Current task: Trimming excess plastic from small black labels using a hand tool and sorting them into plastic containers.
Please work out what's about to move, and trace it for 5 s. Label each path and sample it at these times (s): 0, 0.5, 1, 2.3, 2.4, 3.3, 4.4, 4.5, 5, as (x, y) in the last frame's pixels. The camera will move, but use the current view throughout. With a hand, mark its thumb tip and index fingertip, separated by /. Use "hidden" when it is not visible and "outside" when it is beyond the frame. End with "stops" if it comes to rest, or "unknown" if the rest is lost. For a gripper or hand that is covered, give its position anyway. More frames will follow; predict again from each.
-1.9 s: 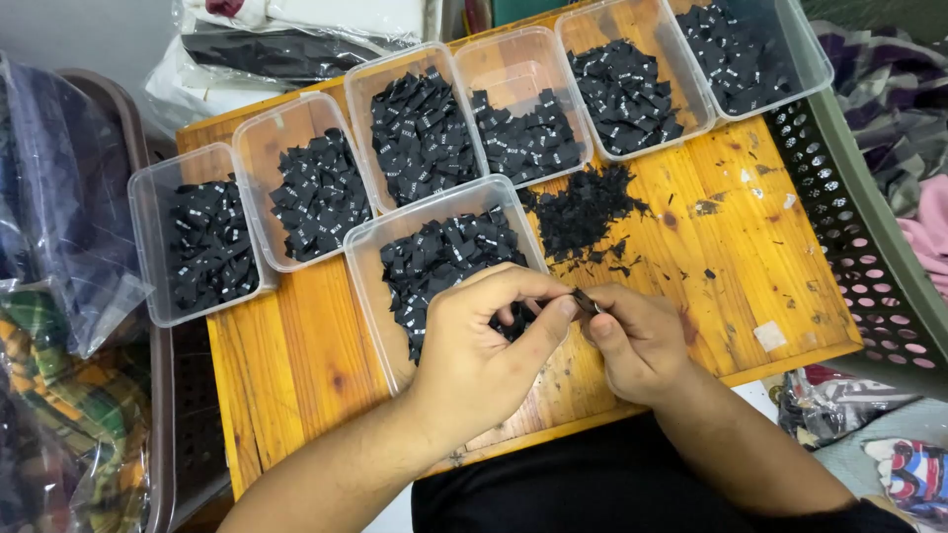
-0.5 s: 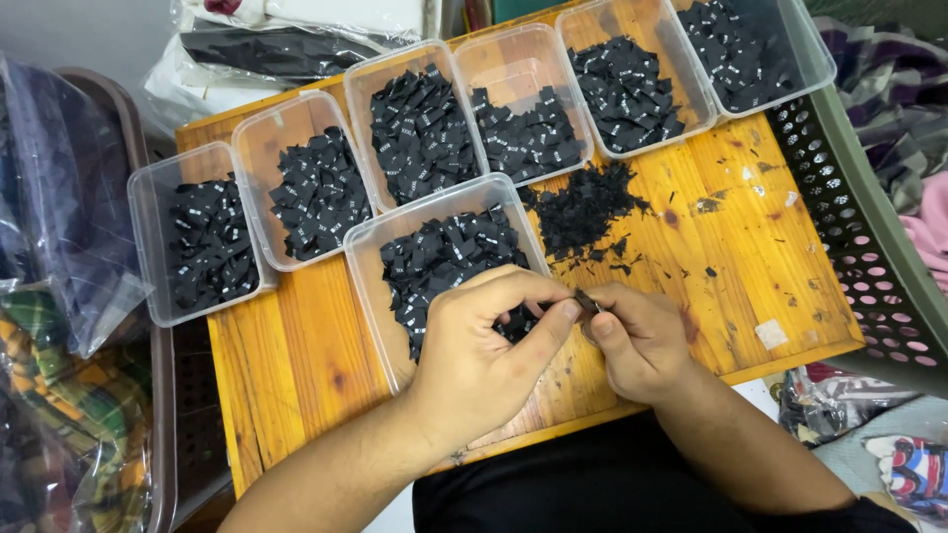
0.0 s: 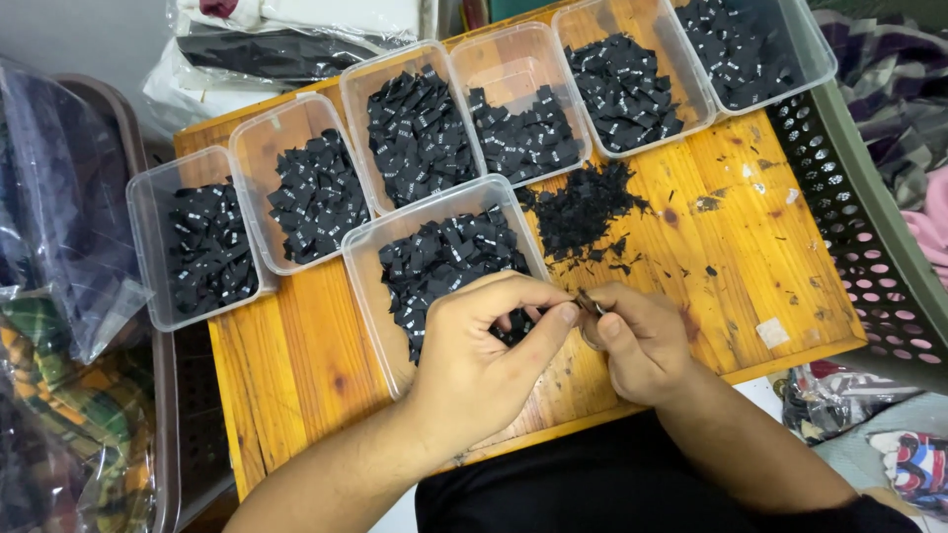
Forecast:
metal thread snips: (595, 308) (594, 311) (590, 311) (664, 266) (686, 247) (823, 110) (581, 254) (581, 254) (591, 235)
small black label: (575, 301) (572, 304) (570, 304) (602, 279) (624, 257) hidden hidden hidden hidden
left hand: (570, 308)/(574, 311) (567, 308)/(571, 310) (566, 309)/(569, 312) (523, 293)/(535, 255) (499, 284)/(508, 251) (438, 263)/(450, 233) (491, 281)/(512, 243) (471, 284)/(518, 250) (486, 290)/(509, 274)
right hand: (603, 321)/(577, 319) (596, 324)/(575, 319) (592, 319)/(569, 310) (624, 269)/(624, 274) (646, 250)/(644, 259) (795, 93)/(814, 61) (589, 270)/(591, 246) (587, 271)/(591, 244) (586, 249)/(588, 221)

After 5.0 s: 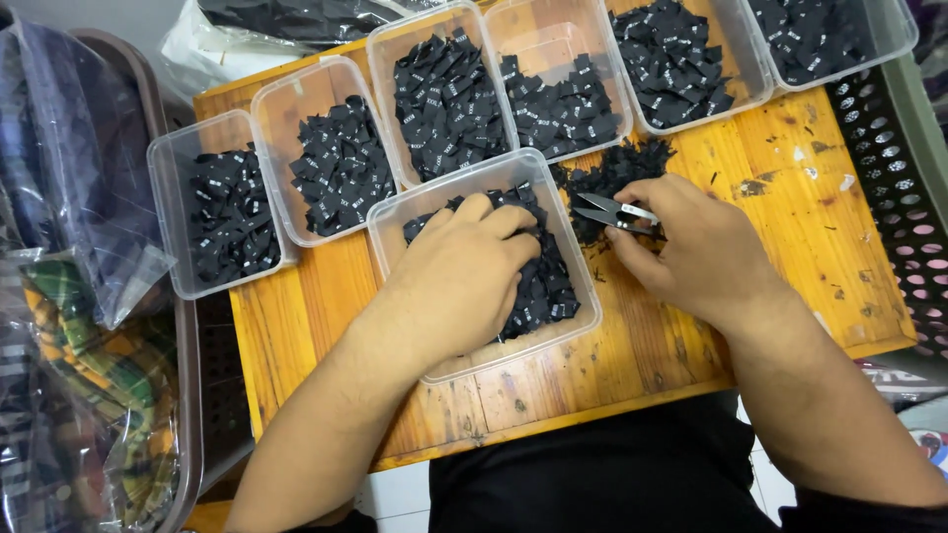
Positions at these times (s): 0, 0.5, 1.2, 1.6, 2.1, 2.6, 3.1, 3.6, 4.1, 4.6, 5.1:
metal thread snips: (622, 216) (630, 211) (642, 206) (646, 204) (662, 208) (643, 273) (630, 293) (631, 307) (662, 312) (624, 301) (618, 304)
small black label: hidden hidden hidden (534, 257) (568, 266) (584, 265) (596, 282) (606, 285) (614, 295) (604, 282) (597, 275)
left hand: (510, 270)/(533, 253) (518, 253)/(516, 257) (526, 242)/(535, 254) (549, 258)/(536, 259) (573, 285)/(561, 227) (588, 282)/(587, 270) (589, 280)/(589, 295) (602, 291)/(604, 294) (610, 301)/(612, 301) (601, 290)/(602, 286) (596, 282)/(597, 279)
right hand: (616, 230)/(619, 201) (620, 226)/(625, 197) (624, 223)/(633, 187) (628, 220)/(636, 182) (646, 217)/(649, 184) (663, 284)/(619, 293) (645, 310)/(612, 316) (647, 331)/(602, 321) (682, 326)/(651, 304) (638, 318)/(626, 302) (616, 318)/(615, 295)

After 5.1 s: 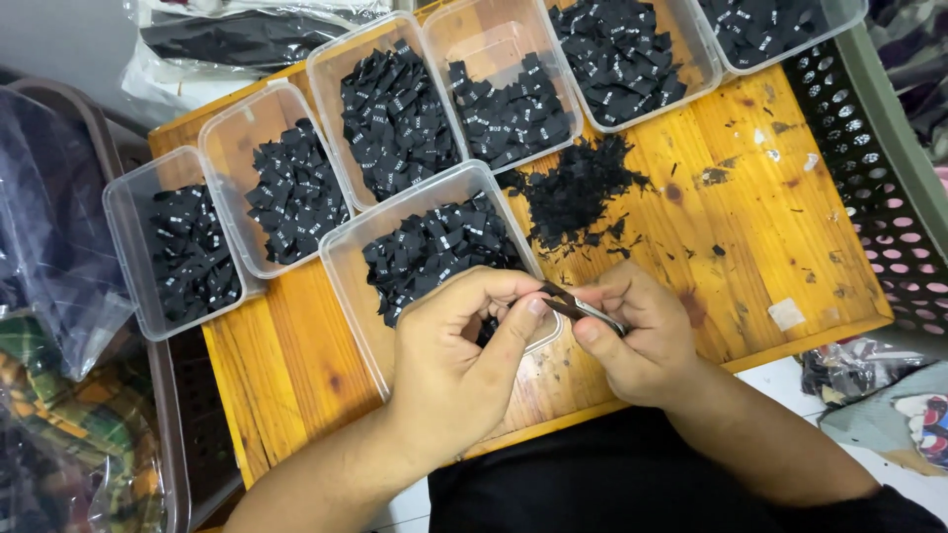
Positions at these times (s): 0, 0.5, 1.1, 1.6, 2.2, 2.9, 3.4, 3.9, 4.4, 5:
metal thread snips: (584, 309) (584, 309) (583, 311) (581, 311) (580, 311) (580, 312) (581, 301) (595, 292) stops
small black label: (544, 292) (542, 293) (542, 296) (541, 297) (539, 297) (540, 299) (545, 298) (554, 308) (539, 320) (531, 313)
left hand: (542, 300)/(544, 296) (541, 301)/(544, 303) (538, 304)/(540, 310) (540, 303)/(543, 313) (538, 304)/(541, 313) (539, 307)/(542, 317) (544, 308)/(549, 303) (555, 319)/(560, 300) (548, 323)/(563, 296) (548, 317)/(535, 308)
right hand: (582, 324)/(581, 301) (582, 325)/(581, 300) (583, 325)/(581, 301) (581, 325)/(576, 299) (577, 328)/(579, 300) (577, 325)/(582, 304) (592, 315)/(590, 306) (604, 310)/(599, 291) (613, 302)/(604, 283) (612, 304)/(600, 285)

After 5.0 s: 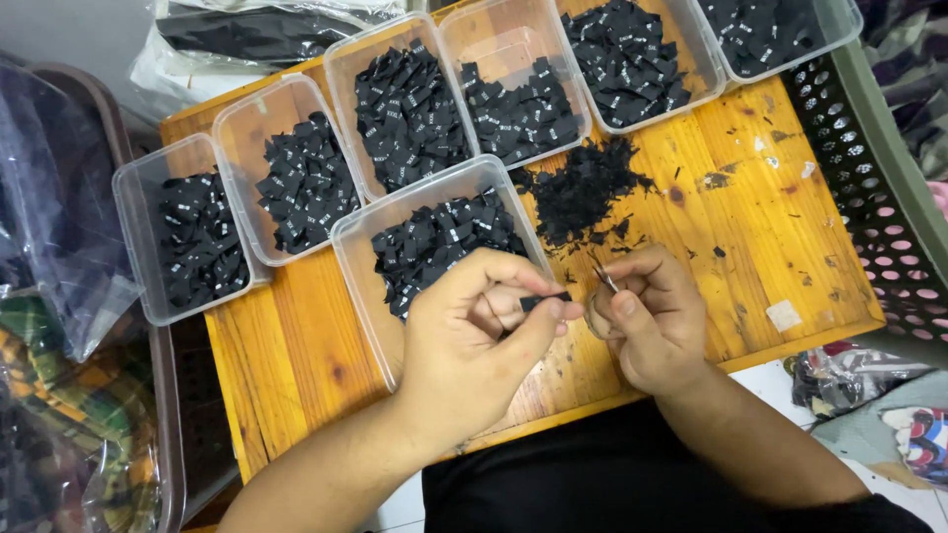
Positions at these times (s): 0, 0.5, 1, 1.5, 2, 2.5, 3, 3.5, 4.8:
metal thread snips: (609, 281) (601, 298) (595, 302) (594, 303) (594, 302) (594, 304) (595, 304) (608, 284) (720, 94)
small black label: (545, 301) (550, 278) (556, 281) (561, 286) (562, 287) (563, 287) (563, 285) (565, 289) hidden
left hand: (561, 305)/(550, 295) (549, 290)/(557, 275) (554, 292)/(558, 284) (559, 299)/(562, 288) (561, 295)/(562, 288) (561, 295)/(563, 291) (564, 296)/(566, 295) (561, 300)/(575, 280) (504, 275)/(488, 244)
right hand: (620, 297)/(609, 280) (607, 313)/(598, 287) (596, 314)/(591, 292) (594, 315)/(586, 291) (593, 314)/(584, 293) (590, 317)/(585, 294) (592, 312)/(588, 292) (618, 300)/(605, 280) (686, 83)/(681, 90)

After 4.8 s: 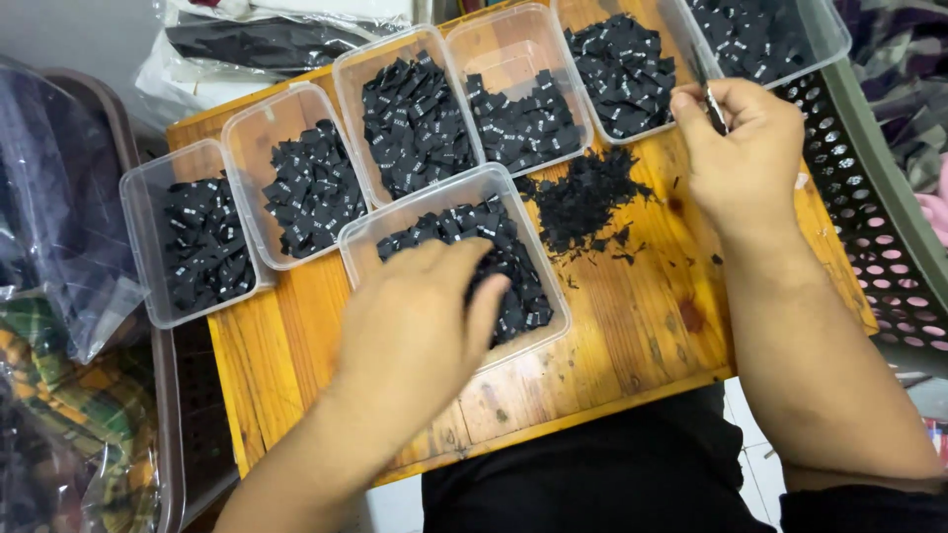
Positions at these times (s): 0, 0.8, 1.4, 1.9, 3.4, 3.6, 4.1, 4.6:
metal thread snips: (714, 107) (669, 194) (664, 202) (663, 201) (655, 202) (649, 225) (617, 265) (622, 285)
small black label: hidden hidden hidden (541, 317) (549, 299) (541, 294) (517, 286) (559, 286)
left hand: (507, 278)/(491, 248) (443, 273)/(444, 281) (460, 318)/(483, 330) (532, 298)/(545, 311) (533, 308)/(553, 285) (535, 304)/(542, 261) (519, 288)/(538, 293) (551, 292)/(534, 296)
right hand: (681, 95)/(677, 101) (643, 183)/(636, 178) (636, 190)/(630, 183) (634, 191)/(632, 184) (628, 196)/(622, 187) (614, 223)/(608, 212) (585, 269)/(581, 253) (565, 298)/(572, 275)

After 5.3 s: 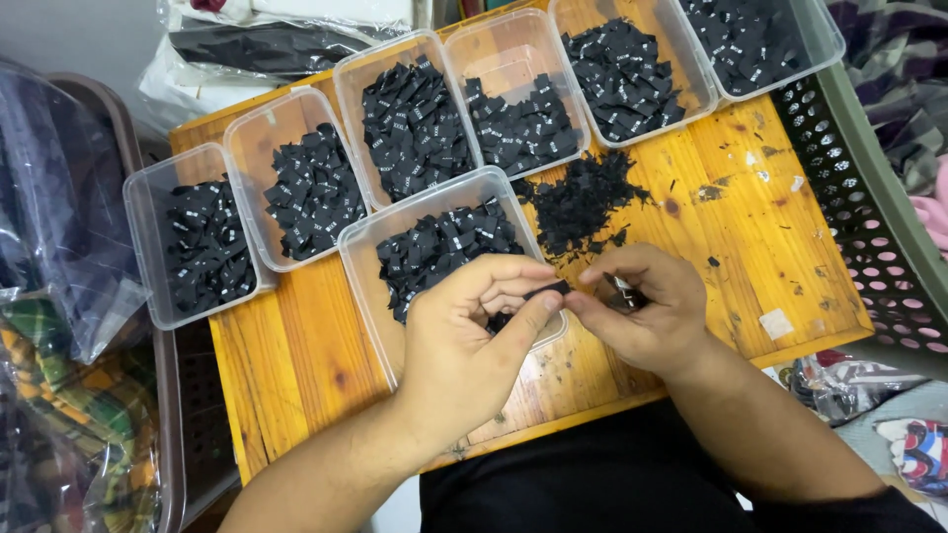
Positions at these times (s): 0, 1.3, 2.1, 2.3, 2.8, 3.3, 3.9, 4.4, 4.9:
metal thread snips: (624, 290) (571, 286) (573, 293) (573, 293) (571, 294) (571, 295) (571, 295) (586, 317) (583, 311)
small black label: (548, 290) (544, 278) (547, 283) (549, 284) (548, 284) (546, 285) (546, 285) (571, 302) (568, 296)
left hand: (557, 300)/(553, 272) (541, 286)/(544, 282) (544, 290)/(547, 286) (547, 291)/(550, 287) (547, 291)/(550, 287) (547, 293)/(549, 286) (549, 294)/(552, 290) (569, 310)/(571, 309) (568, 304)/(571, 306)
right hand: (567, 296)/(588, 281) (583, 310)/(562, 298) (579, 312)/(561, 306) (577, 313)/(562, 307) (576, 310)/(562, 304) (576, 310)/(563, 306) (575, 310)/(565, 308) (589, 328)/(583, 333) (586, 322)/(577, 326)

